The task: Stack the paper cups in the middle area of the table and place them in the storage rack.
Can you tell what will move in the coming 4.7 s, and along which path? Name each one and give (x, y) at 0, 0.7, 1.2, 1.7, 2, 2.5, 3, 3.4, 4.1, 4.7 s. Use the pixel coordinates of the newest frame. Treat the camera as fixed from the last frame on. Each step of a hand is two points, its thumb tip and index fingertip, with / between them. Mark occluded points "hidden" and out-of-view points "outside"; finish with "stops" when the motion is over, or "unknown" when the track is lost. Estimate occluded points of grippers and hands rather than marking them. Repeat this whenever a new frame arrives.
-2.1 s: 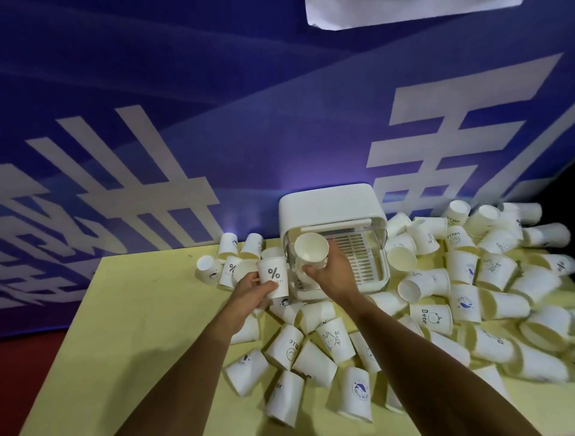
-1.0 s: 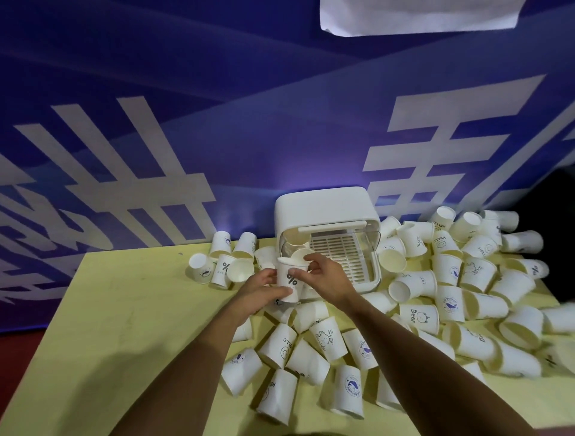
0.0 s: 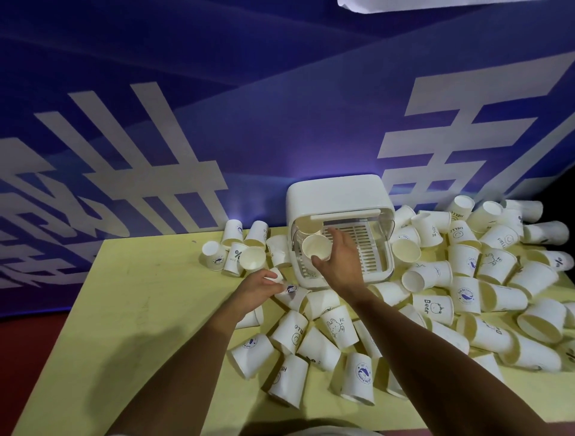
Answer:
white paper cup with black drawing: (251, 317) (243, 315) (244, 313) (242, 312) (243, 314) (231, 314) (222, 315) (252, 291) (271, 285) (301, 282)
white paper cup: (275, 275) (275, 275) (275, 275) (265, 288) (263, 290) (258, 292) (249, 282) (289, 252) (317, 246) (316, 248)
left hand: (286, 286)/(280, 278) (241, 330)/(235, 304) (241, 329)/(237, 300) (245, 326)/(236, 302) (244, 327)/(236, 304) (234, 328)/(225, 312) (225, 328)/(215, 319) (257, 298)/(250, 291) (276, 295)/(263, 280) (303, 293)/(296, 277)
right hand: (312, 258)/(328, 232) (288, 306)/(294, 290) (276, 306)/(277, 286) (271, 294)/(260, 274) (266, 291)/(261, 273) (267, 299)/(261, 281) (245, 297)/(253, 270) (276, 267)/(293, 236) (309, 257)/(331, 228) (303, 277)/(320, 258)

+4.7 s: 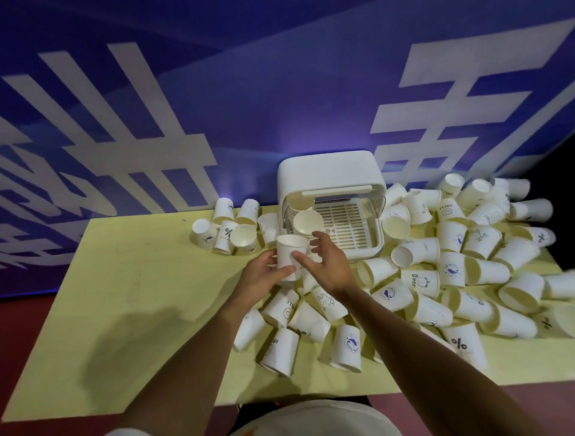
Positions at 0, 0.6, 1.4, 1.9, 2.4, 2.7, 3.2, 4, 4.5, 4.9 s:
white paper cup with black drawing: (292, 256) (338, 238) (334, 232) (332, 234) (333, 234) (331, 234) (334, 236) (343, 236) (343, 236) hidden
white paper cup with blue logo: (281, 273) (281, 273) (286, 278) (284, 279) (278, 281) (270, 280) (268, 267) (321, 260) (351, 225) (336, 225)
left hand: (294, 267)/(287, 252) (278, 282)/(275, 263) (277, 281)/(284, 255) (274, 280)/(284, 260) (273, 286)/(272, 266) (267, 288)/(261, 269) (273, 280)/(261, 266) (326, 274)/(318, 257) (310, 280)/(301, 266) (294, 286)/(284, 273)
right hand: (294, 251)/(312, 233) (325, 247)/(350, 219) (328, 247)/(341, 218) (324, 250)/(339, 223) (330, 245)/(343, 221) (326, 248)/(337, 224) (329, 245)/(337, 228) (324, 251)/(339, 234) (344, 232)/(364, 207) (333, 237)/(344, 211)

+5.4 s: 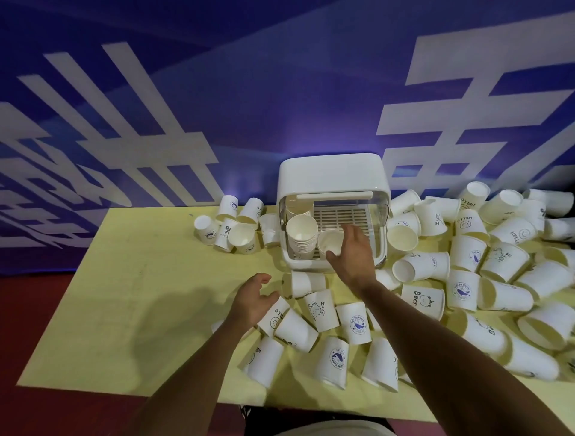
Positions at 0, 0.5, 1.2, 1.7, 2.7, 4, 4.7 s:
white paper cup with blue logo: (219, 327) (219, 327) (218, 323) (217, 314) (213, 302) (277, 274) (298, 270)
white paper cup with HELLO smiley: (273, 316) (273, 316) (273, 316) (271, 317) (259, 285) (331, 235) (331, 240)
left hand: (278, 292)/(269, 278) (263, 297)/(254, 282) (240, 335)/(230, 307) (236, 324)/(230, 304) (226, 308)/(213, 296) (280, 273)/(271, 265) (296, 251)/(298, 258)
right hand: (326, 253)/(342, 227) (292, 270)/(295, 254) (250, 298)/(254, 279) (272, 320)/(259, 302) (250, 299)/(261, 269) (321, 249)/(343, 222) (312, 283)/(307, 248)

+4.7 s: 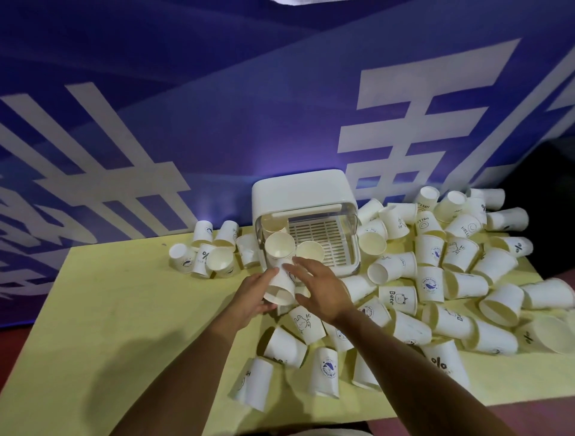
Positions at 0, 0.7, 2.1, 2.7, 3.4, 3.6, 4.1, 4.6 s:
white paper cup with blue logo: (281, 286) (313, 253) (312, 254) (312, 254) (312, 254) (312, 254) (312, 254) hidden
white paper cup: (221, 262) (221, 262) (221, 262) (217, 259) (216, 256) (216, 255) (263, 262) (314, 243)
white paper cup with blue logo: (182, 257) (182, 257) (182, 257) (179, 255) (178, 255) (173, 258) (226, 277) (266, 281)
left hand: (277, 268)/(280, 274) (283, 271)/(287, 279) (200, 281)/(196, 288) (182, 261)/(162, 260) (184, 254)/(170, 247) (177, 250)/(159, 250) (220, 264)/(210, 262) (253, 268)/(247, 275)
right hand: (296, 297)/(287, 264) (311, 270)/(323, 238) (224, 282)/(230, 253) (211, 277)/(225, 244) (213, 269)/(221, 244) (213, 269)/(224, 239) (256, 274)/(269, 240) (306, 253)/(321, 225)

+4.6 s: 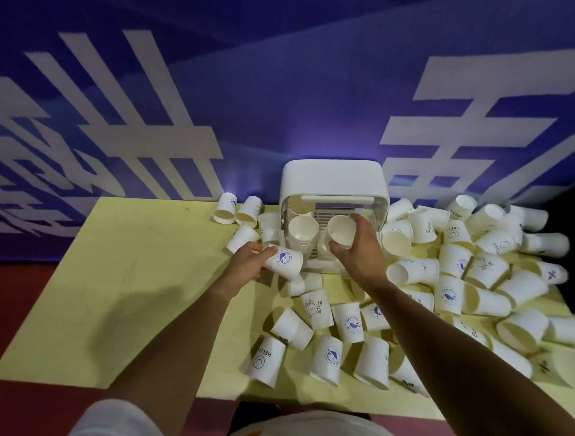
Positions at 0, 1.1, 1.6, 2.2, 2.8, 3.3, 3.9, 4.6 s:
white paper cup: (341, 232) (331, 239) (331, 239) hidden hidden hidden hidden hidden
white paper cup with blue logo: (284, 262) (320, 265) (345, 232) (324, 238) (330, 237) stops
white paper cup with percent sign: (242, 240) (242, 240) (242, 240) (242, 240) (242, 241) (248, 238) (225, 241) (215, 241)
left hand: (275, 246)/(267, 252) (313, 272)/(310, 264) (299, 266)/(296, 263) (280, 257)/(276, 256) (235, 252)/(223, 245) (249, 245)/(232, 231) (222, 247)/(212, 237) (209, 245)/(202, 239)
right hand: (330, 240)/(351, 215) (328, 253)/(339, 247) (333, 236)/(356, 216) (306, 241)/(318, 221) (271, 239)/(274, 220) (272, 230)/(271, 216) (246, 221)/(241, 206) (254, 233)/(236, 209)

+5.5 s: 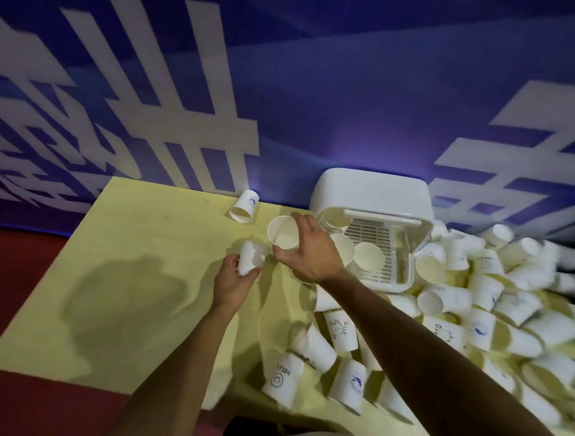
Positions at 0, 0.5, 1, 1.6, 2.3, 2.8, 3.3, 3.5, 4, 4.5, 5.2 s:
white paper cup with percent sign: (252, 257) (308, 251) (340, 257) (337, 273) (385, 245) (364, 256) (371, 258) stops
white paper cup with small print: (284, 233) (378, 249) (388, 248) (378, 258) hidden hidden hidden hidden hidden hidden hidden
white paper cup with blue logo: (244, 206) (244, 206) (244, 206) (244, 206) (244, 206) (244, 206) (244, 206) (244, 206) (244, 206) (247, 202) (241, 226)
white paper cup with smiley: (296, 230) (296, 230) (296, 230) (296, 230) (296, 230) (296, 230) (296, 230) (296, 230) (296, 230) (296, 230) (274, 227)
left hand: (259, 268)/(243, 258) (318, 266)/(299, 246) (354, 275)/(335, 248) (351, 293)/(336, 272) (351, 292)/(339, 275) (318, 271)/(302, 251) (264, 257)/(246, 240) (245, 252)/(228, 236) (248, 227)/(229, 211) (257, 214)/(235, 205) (246, 239)/(228, 224)
right hand: (273, 246)/(294, 215) (368, 260)/(389, 234) (381, 258)/(401, 236) (380, 261)/(384, 253) (383, 259)/(404, 234) (361, 260)/(371, 238) (279, 256)/(291, 230) (269, 255)/(284, 229) (286, 247)/(288, 232) (293, 241)/(288, 217) (269, 237)/(282, 218)

